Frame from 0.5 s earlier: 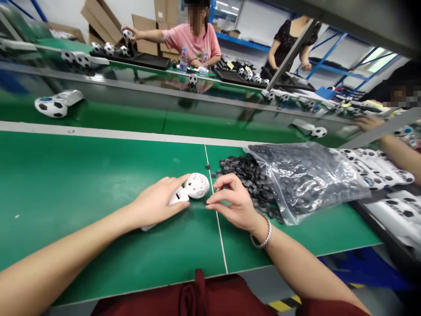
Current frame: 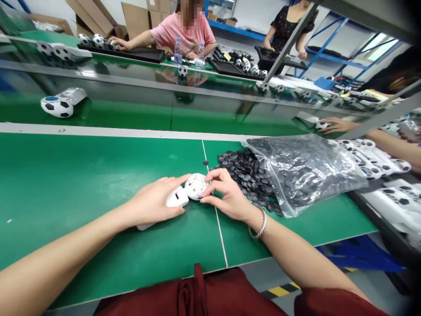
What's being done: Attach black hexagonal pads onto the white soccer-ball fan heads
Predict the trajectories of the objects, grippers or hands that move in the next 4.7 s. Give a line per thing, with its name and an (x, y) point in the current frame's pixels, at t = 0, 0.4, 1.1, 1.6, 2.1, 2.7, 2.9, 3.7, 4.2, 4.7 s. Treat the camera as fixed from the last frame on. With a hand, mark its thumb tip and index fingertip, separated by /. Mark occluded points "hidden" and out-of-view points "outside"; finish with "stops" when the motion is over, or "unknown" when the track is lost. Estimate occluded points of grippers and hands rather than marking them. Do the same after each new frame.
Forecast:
white soccer-ball handheld fan: (179, 196) (178, 195) (179, 196) (180, 196) (180, 195) (178, 194) (179, 193) (162, 180) (165, 181) (168, 182)
black hexagonal pad: (201, 198) (200, 195) (199, 194) (200, 194) (199, 194) (197, 191) (197, 189) hidden hidden (174, 196)
left hand: (182, 208)/(190, 176) (183, 207)/(189, 175) (183, 206)/(189, 174) (183, 206)/(189, 175) (182, 205)/(190, 175) (182, 204)/(188, 173) (182, 203)/(187, 174) (154, 184)/(183, 169) unknown
right hand: (201, 200)/(204, 198) (201, 198)/(205, 196) (198, 196)/(199, 173) (197, 198)/(196, 174) (196, 198)/(198, 174) (193, 193)/(196, 172) (193, 193)/(196, 171) (215, 186)/(218, 182) (212, 188)/(210, 184) (211, 178)/(209, 180)

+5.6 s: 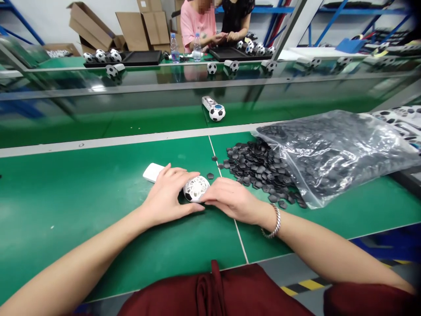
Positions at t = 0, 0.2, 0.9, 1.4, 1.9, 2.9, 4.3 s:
black hexagonal pad: (207, 193) (202, 199) (201, 199) hidden hidden hidden hidden
left hand: (203, 208)/(200, 175) (204, 204)/(199, 177) (198, 199)/(202, 179) (195, 200)/(203, 180) (195, 199)/(203, 181) (194, 203)/(199, 180) (195, 204)/(199, 179)
right hand: (209, 201)/(200, 203) (207, 200)/(203, 200) (203, 203)/(198, 180) (200, 203)/(200, 181) (199, 204)/(198, 181) (206, 206)/(201, 203) (213, 192)/(204, 191)

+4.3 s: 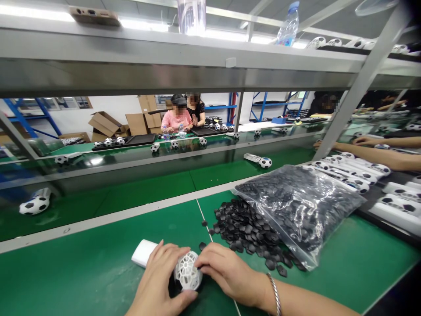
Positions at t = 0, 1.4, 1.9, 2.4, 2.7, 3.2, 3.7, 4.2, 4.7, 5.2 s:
black hexagonal pad: hidden (199, 279) (194, 286) (195, 287) (193, 285) (191, 293) stops
left hand: (190, 291)/(191, 254) (190, 290)/(192, 251) (194, 291)/(193, 250) (195, 299)/(195, 252) (197, 303)/(195, 255) (189, 298)/(193, 256) (185, 293)/(191, 255) (185, 291)/(191, 256) (187, 291)/(191, 255) (191, 290)/(191, 255)
right hand: (205, 269)/(196, 269) (202, 276)/(200, 277) (199, 288)/(199, 287) (197, 284)/(191, 249) (196, 276)/(191, 250) (210, 244)/(204, 236) (206, 252)/(199, 250) (208, 250)/(206, 256) (211, 251)/(209, 256) (213, 249)/(207, 253)

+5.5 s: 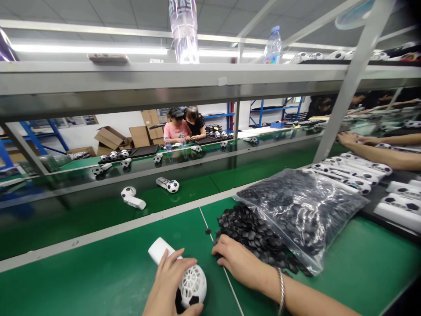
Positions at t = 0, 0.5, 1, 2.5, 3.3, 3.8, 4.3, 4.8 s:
white soccer-ball handheld fan: (178, 270) (178, 271) (179, 272) (183, 266) (184, 260) (186, 261) (186, 264) (191, 265)
black hexagonal pad: (194, 300) (194, 300) (194, 301) (190, 298) (188, 295) (185, 298) (185, 302) (185, 306)
black hexagonal pad: hidden (218, 257) (217, 252) (214, 252) (211, 255) (204, 290) (201, 290) (202, 298)
left hand: (194, 300)/(197, 264) (192, 302)/(195, 263) (191, 303)/(196, 263) (194, 298)/(195, 259) (197, 299)/(198, 260) (195, 301)/(200, 264) (200, 301)/(202, 269) (196, 306)/(203, 275)
right hand: (221, 260)/(213, 258) (221, 261)/(215, 261) (218, 255)/(211, 255) (217, 253)/(208, 251) (213, 259)/(209, 260) (206, 291)/(205, 293) (201, 293)/(204, 284) (203, 250)/(204, 248)

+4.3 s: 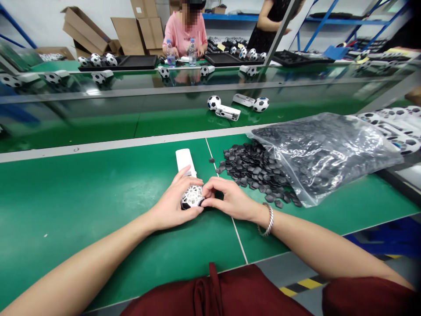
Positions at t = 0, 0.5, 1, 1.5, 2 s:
black hexagonal pad: (185, 206) (186, 208) (183, 208) (172, 194) hidden
black hexagonal pad: (202, 202) (201, 206) (197, 207) (185, 198) (181, 198)
black hexagonal pad: (212, 161) (211, 161) (211, 161) (200, 172) (193, 194)
left hand: (199, 207)/(204, 187) (195, 209)/(204, 191) (200, 220)/(203, 193) (185, 204)/(194, 179) (181, 202)/(194, 180)
right hand: (202, 203)/(205, 198) (206, 174)/(208, 172) (212, 160)/(210, 165) (202, 174)/(199, 174) (196, 194)/(195, 194)

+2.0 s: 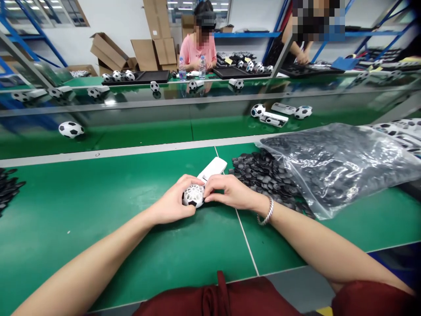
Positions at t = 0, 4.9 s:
left hand: (191, 207)/(205, 186) (174, 165)/(186, 175)

